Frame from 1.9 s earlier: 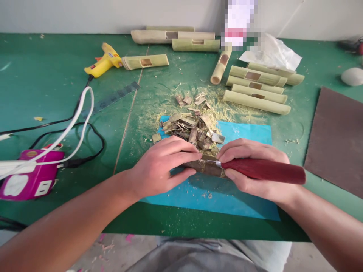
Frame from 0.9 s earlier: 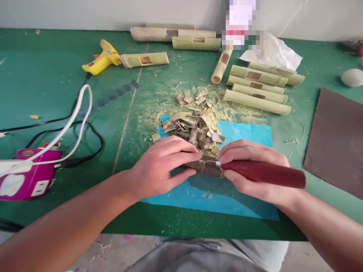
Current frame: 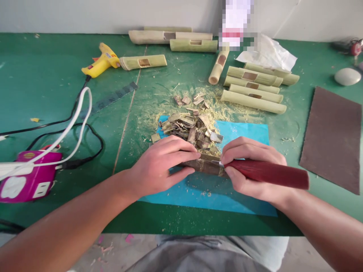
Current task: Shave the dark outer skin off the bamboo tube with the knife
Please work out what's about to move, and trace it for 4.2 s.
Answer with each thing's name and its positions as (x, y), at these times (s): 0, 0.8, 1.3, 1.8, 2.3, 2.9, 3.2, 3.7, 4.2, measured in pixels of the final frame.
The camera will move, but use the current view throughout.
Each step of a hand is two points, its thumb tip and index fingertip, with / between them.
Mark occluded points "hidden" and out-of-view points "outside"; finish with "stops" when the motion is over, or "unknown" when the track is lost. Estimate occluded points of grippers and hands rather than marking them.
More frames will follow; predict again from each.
knife with red wooden handle: (259, 171) (252, 169) (266, 176) (252, 169) (248, 170) (250, 170) (260, 173) (249, 169) (275, 174)
right hand: (224, 167)/(222, 167) (220, 170)/(218, 166) (229, 170)/(227, 169) (223, 173)/(226, 166) (220, 170)/(220, 166) (222, 171)/(222, 168) (229, 167)/(229, 168) (221, 170)/(221, 167) (235, 164)/(235, 167)

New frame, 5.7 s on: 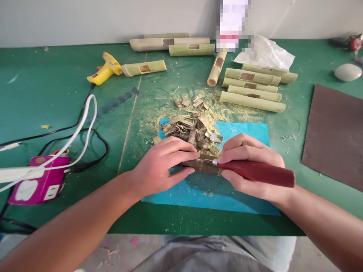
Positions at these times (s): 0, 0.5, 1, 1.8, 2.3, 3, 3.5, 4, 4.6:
knife with red wooden handle: (248, 170) (247, 170) (260, 171) (247, 168) (245, 167) (256, 168) (269, 172) (253, 168) (256, 171)
right hand: (221, 170)/(219, 167) (221, 173)/(223, 167) (226, 168)/(230, 167) (219, 169)/(221, 167) (216, 169)/(220, 164) (226, 166)/(231, 165) (235, 164)/(239, 169) (223, 167)/(228, 165) (227, 168)/(227, 170)

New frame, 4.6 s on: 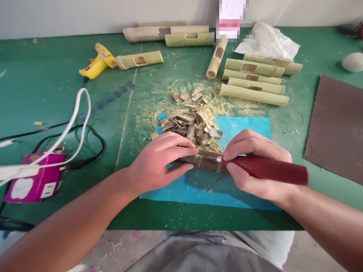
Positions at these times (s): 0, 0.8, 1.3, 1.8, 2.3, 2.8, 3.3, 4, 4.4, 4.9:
knife with red wooden handle: (258, 167) (253, 164) (263, 168) (249, 164) (271, 166) (251, 164) (287, 168) (249, 165) (248, 164) (283, 165)
right hand: (227, 164)/(227, 166) (223, 161)/(225, 164) (231, 161)/(232, 165) (217, 166)/(220, 161) (234, 158)/(233, 165) (219, 167)/(222, 162) (251, 155)/(247, 166) (218, 169)/(220, 162) (218, 168)/(220, 163) (244, 155)/(245, 166)

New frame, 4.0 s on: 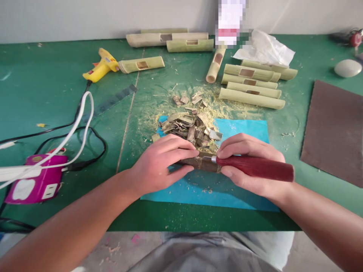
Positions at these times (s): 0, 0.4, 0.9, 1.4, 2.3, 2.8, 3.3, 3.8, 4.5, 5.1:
knife with red wooden handle: (247, 165) (246, 165) (279, 166) (249, 165) (247, 166) (246, 165) (254, 164) (246, 163) (247, 164) (271, 166)
right hand: (217, 170)/(220, 163) (218, 169)/(220, 164) (242, 156)/(244, 167) (219, 169)/(221, 164) (217, 171)/(218, 163) (219, 167)/(220, 166) (223, 161)/(226, 163) (218, 166)/(220, 162) (219, 166)/(220, 164) (235, 154)/(235, 163)

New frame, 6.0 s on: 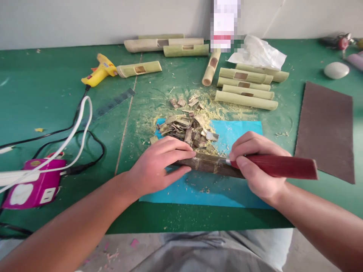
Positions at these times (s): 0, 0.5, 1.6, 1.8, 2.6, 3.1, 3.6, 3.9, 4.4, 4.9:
knife with red wooden handle: (267, 165) (240, 164) (241, 166) (240, 166) (245, 165) (267, 169) (242, 162) (242, 166) (282, 169) (240, 162)
right hand: (234, 155)/(234, 166) (213, 168)/(213, 163) (214, 170)/(218, 164) (213, 172)/(219, 164) (217, 167)/(222, 165) (233, 161)/(236, 168) (213, 167)/(220, 160) (213, 170)/(217, 164) (242, 157)/(250, 163) (211, 168)/(218, 160)

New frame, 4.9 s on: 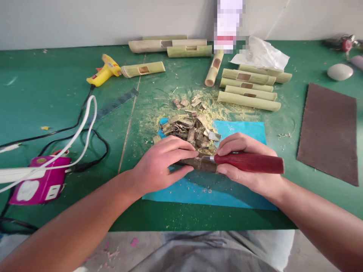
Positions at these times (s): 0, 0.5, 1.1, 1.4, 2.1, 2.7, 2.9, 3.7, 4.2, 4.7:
knife with red wooden handle: (242, 162) (259, 162) (243, 165) (254, 169) (243, 160) (251, 164) (244, 164) (249, 165) (243, 165) (248, 166)
right hand: (214, 168)/(220, 160) (226, 159)/(232, 160) (217, 167)/(217, 166) (223, 164)/(224, 168) (215, 164)/(219, 160) (221, 164)/(225, 164) (216, 170)/(219, 163) (221, 165)/(224, 164) (217, 168)/(219, 167) (220, 166)/(224, 166)

